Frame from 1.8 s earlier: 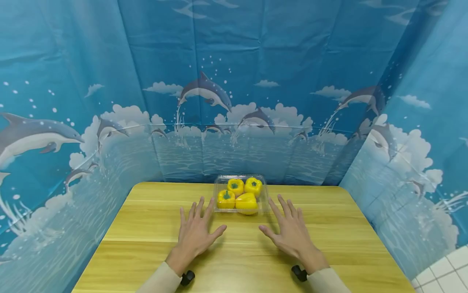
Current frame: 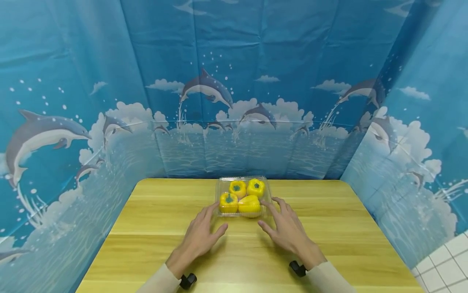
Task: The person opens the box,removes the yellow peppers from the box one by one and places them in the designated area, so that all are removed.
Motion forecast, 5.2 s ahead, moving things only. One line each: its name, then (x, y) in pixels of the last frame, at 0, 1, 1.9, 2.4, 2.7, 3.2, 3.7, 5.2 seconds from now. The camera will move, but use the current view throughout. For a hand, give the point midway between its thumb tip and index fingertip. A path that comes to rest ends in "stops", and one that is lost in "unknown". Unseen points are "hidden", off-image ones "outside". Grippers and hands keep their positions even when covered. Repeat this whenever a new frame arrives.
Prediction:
clear plastic clamshell box: (243, 197) (243, 206) (246, 211) (247, 216) (249, 219) (249, 222) stops
yellow bell pepper: (256, 188) (257, 197) (260, 201) (262, 205) (264, 208) stops
left hand: (230, 212) (228, 220) (231, 228) (232, 233) (233, 236) (233, 239) (230, 235) (228, 237)
right hand: (267, 211) (268, 221) (273, 228) (277, 232) (279, 234) (276, 232) (259, 232) (228, 241)

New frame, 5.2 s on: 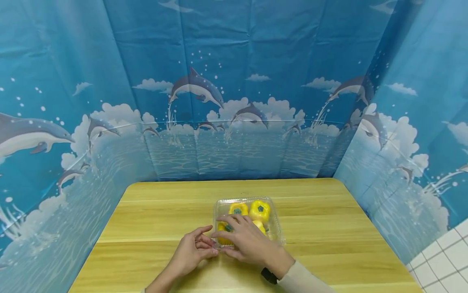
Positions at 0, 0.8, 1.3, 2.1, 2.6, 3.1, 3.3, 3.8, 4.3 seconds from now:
right hand: (222, 243) (221, 246) (223, 246) (224, 245) (224, 238) (225, 242) (227, 244) (236, 238) (256, 233)

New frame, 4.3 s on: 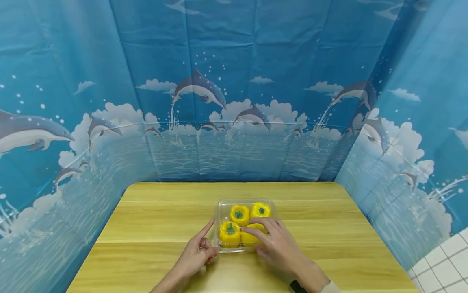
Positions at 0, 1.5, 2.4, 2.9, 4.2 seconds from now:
right hand: (257, 237) (269, 230) (279, 206) (281, 192) (278, 202)

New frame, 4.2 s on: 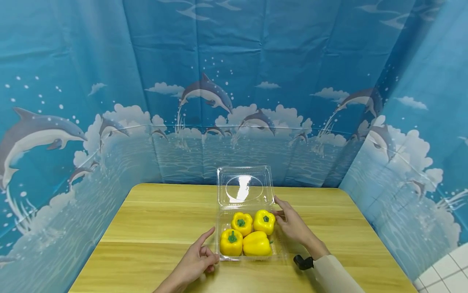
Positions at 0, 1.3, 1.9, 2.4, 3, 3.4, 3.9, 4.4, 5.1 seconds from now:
left hand: (224, 242) (233, 231) (237, 228) (237, 227) unknown
right hand: (282, 206) (279, 211) (280, 210) (280, 209) (277, 206) (270, 208) (265, 215) stops

